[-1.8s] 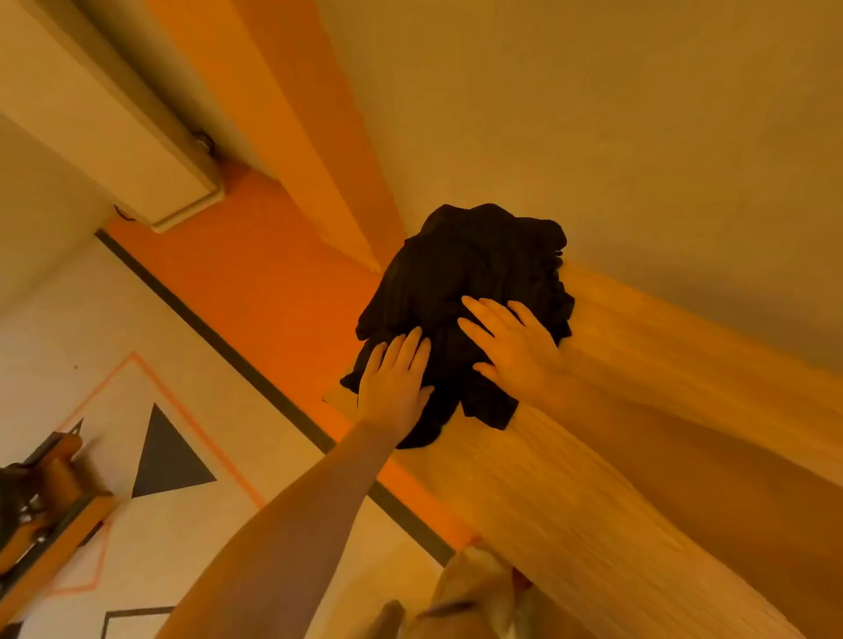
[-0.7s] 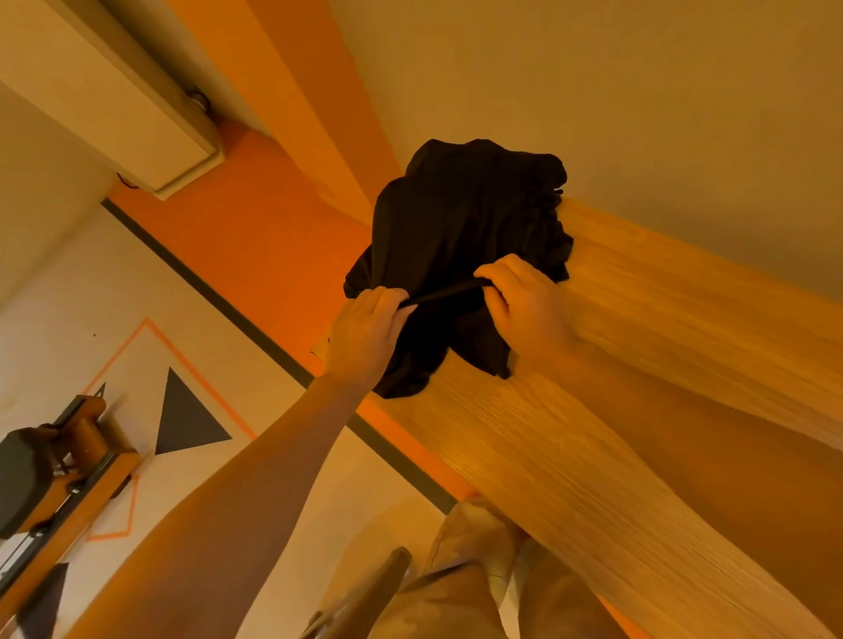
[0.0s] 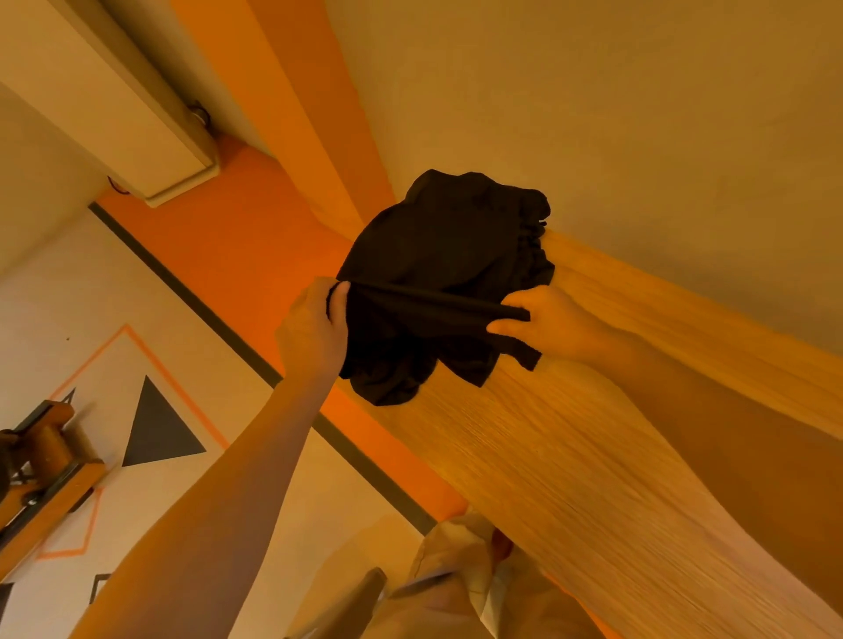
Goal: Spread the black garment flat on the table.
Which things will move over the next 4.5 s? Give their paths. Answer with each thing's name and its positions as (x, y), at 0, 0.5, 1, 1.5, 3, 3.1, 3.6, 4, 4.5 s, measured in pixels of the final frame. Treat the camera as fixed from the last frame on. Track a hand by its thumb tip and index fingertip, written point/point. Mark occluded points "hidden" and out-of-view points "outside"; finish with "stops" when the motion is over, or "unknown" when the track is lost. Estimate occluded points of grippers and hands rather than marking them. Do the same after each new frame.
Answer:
black sleeveless top: (437, 287) (428, 279) (421, 285) (424, 292) (398, 271) (406, 264) (431, 225) (457, 203) (424, 256)
left hand: (342, 282)/(337, 284) (447, 320)/(451, 310) (405, 319)/(402, 296) (375, 291)/(388, 278) (243, 205)/(242, 214) (251, 199)/(246, 210) (235, 37)/(261, 49) outside/(258, 5) (394, 54)/(380, 50)
right hand: (489, 323)/(498, 327) (455, 318)/(453, 306) (453, 268)/(444, 257) (453, 315)/(448, 303) (486, 166)/(479, 185) (501, 127)/(491, 150) (567, 63)/(558, 78) outside/(624, 1) (401, 80)/(393, 81)

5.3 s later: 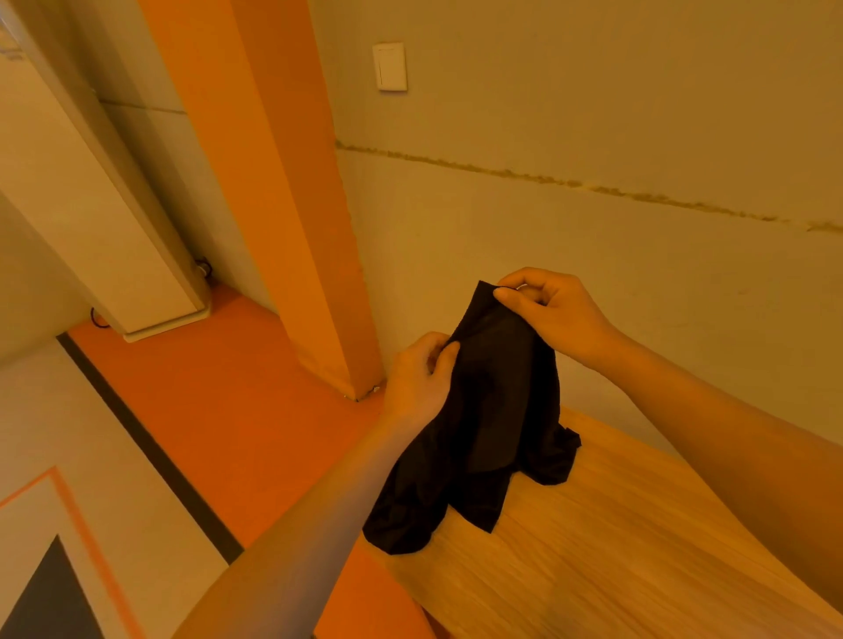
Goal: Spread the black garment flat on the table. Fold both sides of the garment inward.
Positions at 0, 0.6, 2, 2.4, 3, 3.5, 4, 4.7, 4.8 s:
black sleeveless top: (490, 408) (473, 430) (481, 426) (524, 424) (782, 411) outside outside (741, 585) (726, 600)
left hand: (454, 340)/(462, 350) (469, 328)/(466, 336) (446, 343)/(447, 343) (560, 330)/(571, 334) outside (743, 112)/(740, 122) (680, 245)/(699, 243) (558, 529)/(545, 522) (543, 553)/(531, 545)
right hand: (496, 289)/(490, 291) (479, 337)/(469, 331) (537, 349)/(530, 337) (628, 350)/(616, 334) outside outside outside outside outside

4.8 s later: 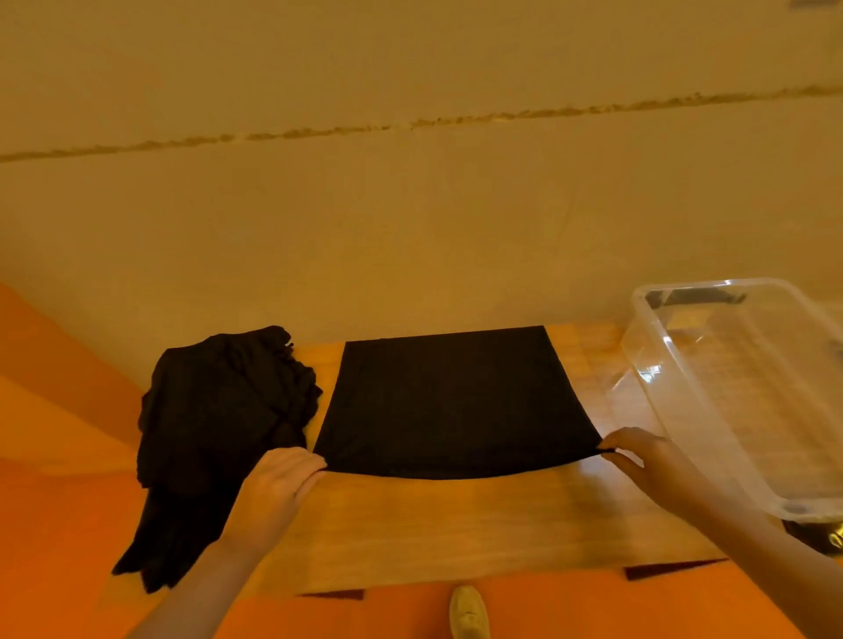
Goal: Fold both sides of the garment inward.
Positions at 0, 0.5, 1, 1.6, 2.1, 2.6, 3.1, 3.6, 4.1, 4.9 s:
black sleeveless top: (454, 406) (452, 467) (453, 467) (460, 453) (466, 435) (471, 440) (467, 446) (471, 449) (477, 457) (459, 472)
left hand: (323, 468)/(326, 468) (317, 584)/(322, 574) (350, 562)/(342, 570) (396, 390)/(382, 365) (386, 376)/(361, 352) (390, 360)/(375, 340) (377, 503)/(372, 470) (340, 596)/(352, 560) (345, 589)/(348, 585) (319, 573)/(326, 569)
right hand: (610, 467)/(599, 453) (632, 581)/(615, 562) (600, 564)/(600, 562) (508, 386)/(511, 360) (528, 355)/(545, 333) (528, 352)/(535, 331) (549, 477)/(544, 444) (634, 590)/(600, 527) (648, 587)/(633, 553) (647, 536)/(659, 555)

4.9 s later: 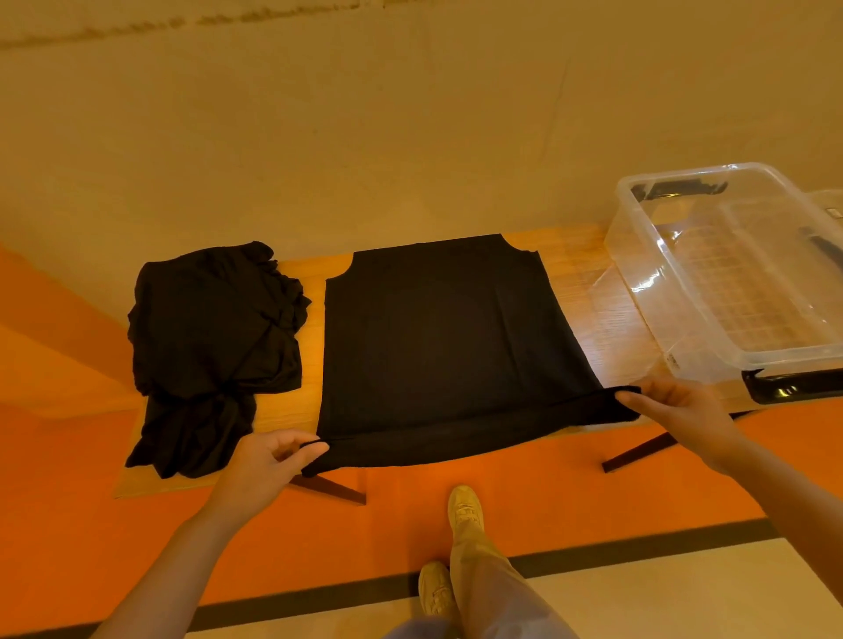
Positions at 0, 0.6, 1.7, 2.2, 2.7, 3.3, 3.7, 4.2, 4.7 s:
black sleeveless top: (448, 353) (440, 293) (439, 293) (452, 336) (460, 365) (462, 366) (461, 352) (462, 352) (466, 360)
left hand: (321, 447)/(327, 444) (317, 265)/(317, 262) (380, 297)/(361, 276) (389, 361)/(368, 335) (394, 369)/(379, 344) (408, 278)/(390, 256) (416, 266)/(371, 245) (410, 280)/(395, 258) (374, 314)/(370, 304)
right hand: (622, 397)/(632, 411) (558, 235)/(553, 240) (492, 274)/(497, 252) (524, 330)/(528, 302) (517, 354)/(520, 327) (489, 274)/(497, 253) (487, 270)/(503, 246) (487, 269)/(502, 245) (529, 295)/(520, 278)

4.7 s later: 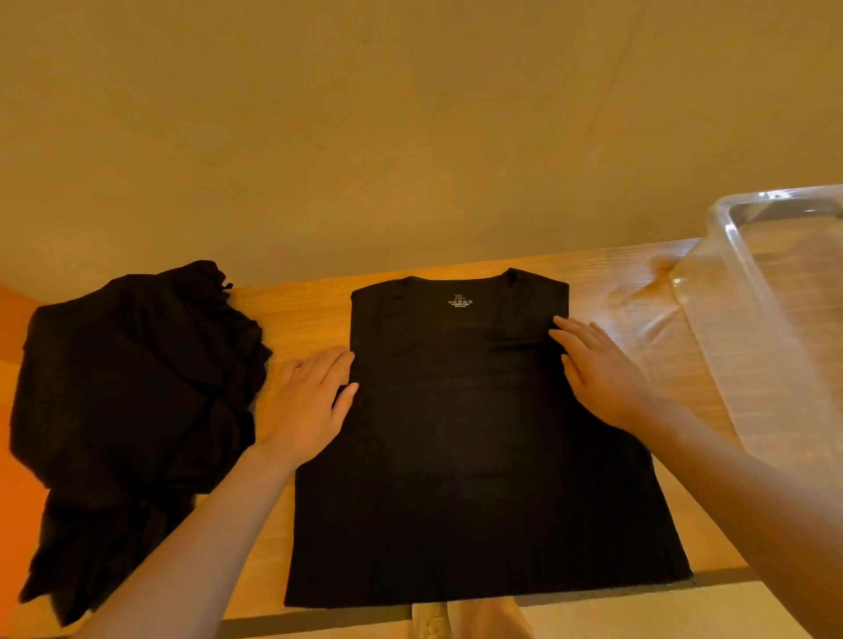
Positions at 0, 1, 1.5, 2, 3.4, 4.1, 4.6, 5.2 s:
black sleeveless top: (474, 448) (469, 419) (468, 372) (472, 364) (469, 443) (474, 434) (480, 439) (479, 450)
left hand: (353, 383)/(349, 358) (303, 317)/(303, 310) (323, 255)/(320, 256) (394, 290)/(382, 264) (410, 350)/(386, 302) (421, 428)/(413, 380) (425, 484)/(408, 432) (364, 540)/(347, 483)
right hand: (563, 356)/(551, 326) (631, 298)/(628, 295) (605, 248)/(607, 248) (549, 279)/(553, 257) (509, 336)/(520, 295) (508, 399)/(511, 354) (532, 466)/(536, 416) (599, 526)/(607, 467)

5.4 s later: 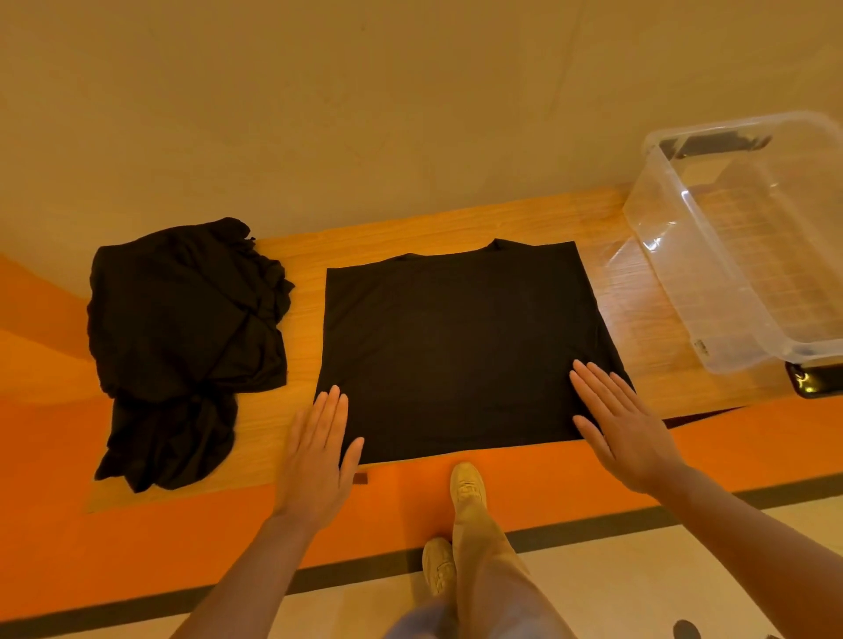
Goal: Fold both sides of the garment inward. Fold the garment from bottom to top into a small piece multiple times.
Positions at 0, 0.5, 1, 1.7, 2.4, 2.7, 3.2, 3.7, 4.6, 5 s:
black sleeveless top: (468, 352) (461, 358) (463, 371) (459, 337) (464, 267) (471, 258) (457, 253) (451, 255) (458, 262) (461, 269)
left hand: (359, 435)/(340, 399) (337, 473)/(341, 464) (321, 475)/(329, 466) (298, 385)/(302, 371) (321, 223)/(316, 225) (363, 207)/(359, 210) (454, 237)/(452, 228) (452, 256)/(450, 242) (444, 247)/(454, 237) (458, 242)/(448, 235)
right hand: (574, 414)/(574, 372) (629, 445)/(606, 399) (630, 453)/(609, 425) (634, 369)/(627, 362) (585, 203)/(587, 205) (559, 203)/(557, 210) (465, 234)/(458, 227) (460, 244)/(448, 236) (477, 258)/(466, 252) (476, 263)/(468, 253)

